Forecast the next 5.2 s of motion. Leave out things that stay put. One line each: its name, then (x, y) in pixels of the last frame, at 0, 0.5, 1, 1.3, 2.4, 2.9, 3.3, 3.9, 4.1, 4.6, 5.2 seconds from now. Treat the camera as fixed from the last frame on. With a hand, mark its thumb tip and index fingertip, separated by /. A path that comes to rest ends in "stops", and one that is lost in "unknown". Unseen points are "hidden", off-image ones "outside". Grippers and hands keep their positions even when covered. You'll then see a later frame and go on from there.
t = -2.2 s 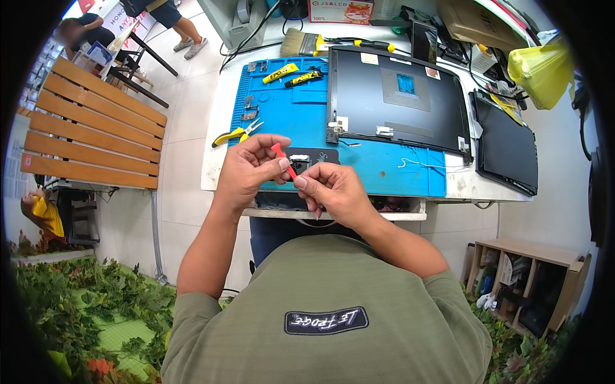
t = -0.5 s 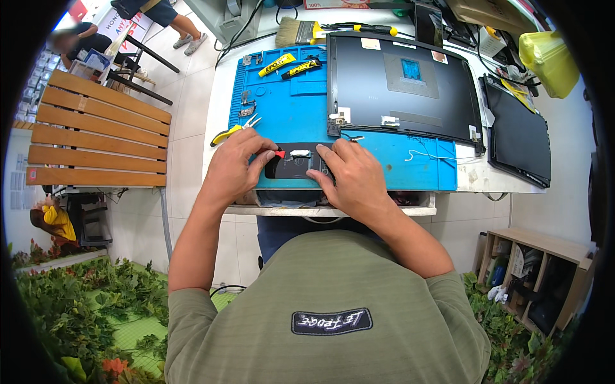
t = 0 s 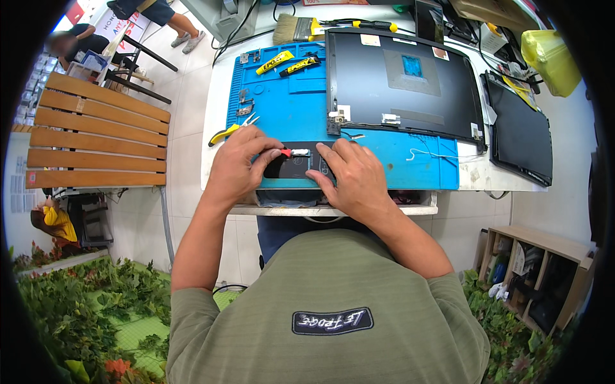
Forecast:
small red plastic spatula: (282, 152) (286, 152) (285, 156) (291, 155) (290, 146) (296, 145) (293, 146) (290, 159) (297, 160) stops
left hand: (276, 153)/(276, 147) (279, 154)/(280, 147) (282, 156)/(284, 149) (284, 157)/(286, 151) (282, 145)/(286, 142) (290, 145)/(293, 141) (285, 145)/(289, 141) (279, 169)/(291, 157) (281, 169)/(293, 158) (283, 167)/(294, 158) (286, 166)/(298, 159)

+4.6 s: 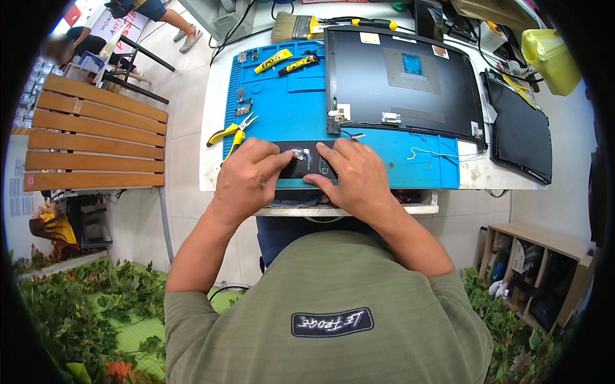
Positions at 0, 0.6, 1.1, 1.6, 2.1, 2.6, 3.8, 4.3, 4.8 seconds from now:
small red plastic spatula: (291, 155) (295, 156) (305, 155) (299, 157) (304, 156) (305, 162) (308, 159) (304, 153) (307, 152)

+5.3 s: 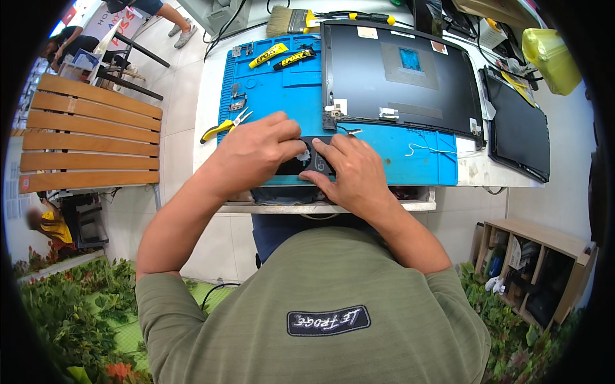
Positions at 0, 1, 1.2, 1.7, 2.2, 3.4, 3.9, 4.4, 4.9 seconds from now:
small red plastic spatula: (304, 148) (288, 148) (285, 149) (287, 153) (289, 147) (290, 147) (297, 152) stops
left hand: (279, 159)/(294, 153) (269, 160)/(285, 151) (267, 162)/(281, 153) (270, 161)/(284, 151) (272, 161)/(287, 152) (276, 161)/(287, 153) (280, 161)/(292, 152) stops

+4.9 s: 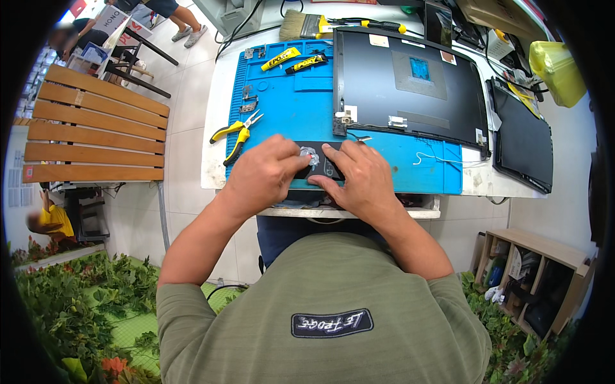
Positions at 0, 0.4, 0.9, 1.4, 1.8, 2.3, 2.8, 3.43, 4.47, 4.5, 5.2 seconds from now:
small red plastic spatula: (307, 157) (294, 153) (288, 153) (287, 151) (286, 149) (295, 160) (287, 164) (292, 164) (272, 153) stops
left hand: (287, 166)/(303, 159) (276, 165)/(289, 157) (279, 161)/(286, 151) (287, 151)/(285, 146) (284, 153)/(284, 148) (284, 175)/(295, 162) (274, 178)/(286, 165) (284, 178)/(289, 170) (280, 152)/(275, 150) stops

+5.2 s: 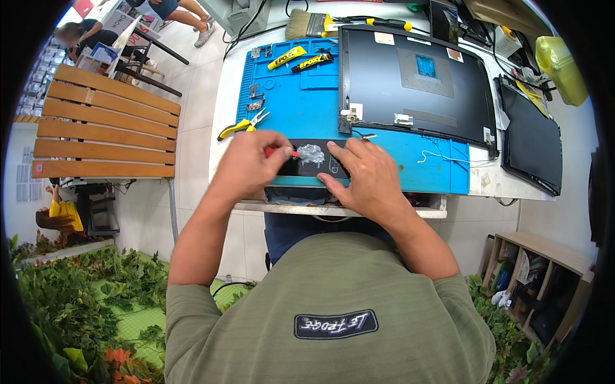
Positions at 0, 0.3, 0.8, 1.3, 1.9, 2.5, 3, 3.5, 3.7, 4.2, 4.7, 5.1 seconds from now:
small red plastic spatula: (282, 153) (281, 144) (306, 144) (289, 141) (301, 146) (302, 159) (295, 160) (302, 163) (304, 163) (295, 163) (298, 155) (299, 157)
left hand: (288, 151)/(285, 150) (286, 143)/(281, 142) (305, 141)/(304, 137) (291, 139)/(288, 136) (302, 146)/(299, 140) (290, 173)/(303, 161) (294, 165)/(292, 156) (299, 166)/(301, 160) (296, 167)/(300, 161) (290, 165)/(293, 158) (293, 163)/(295, 156) (295, 165)/(299, 158)

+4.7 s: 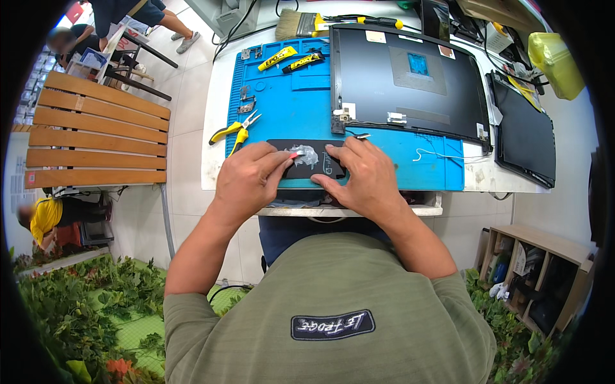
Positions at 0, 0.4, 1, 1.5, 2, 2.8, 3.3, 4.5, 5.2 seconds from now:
small red plastic spatula: (291, 156) (293, 159) (290, 163) (284, 155) (276, 156) (276, 147) (277, 144) (284, 156) (273, 152)
left hand: (286, 165)/(289, 158) (289, 167)/(293, 160) (287, 166)/(291, 159) (279, 165)/(281, 157) (270, 163)/(272, 157) (271, 149)/(274, 145) (278, 146)/(274, 142) (293, 156)/(287, 153) (287, 153)/(279, 150)

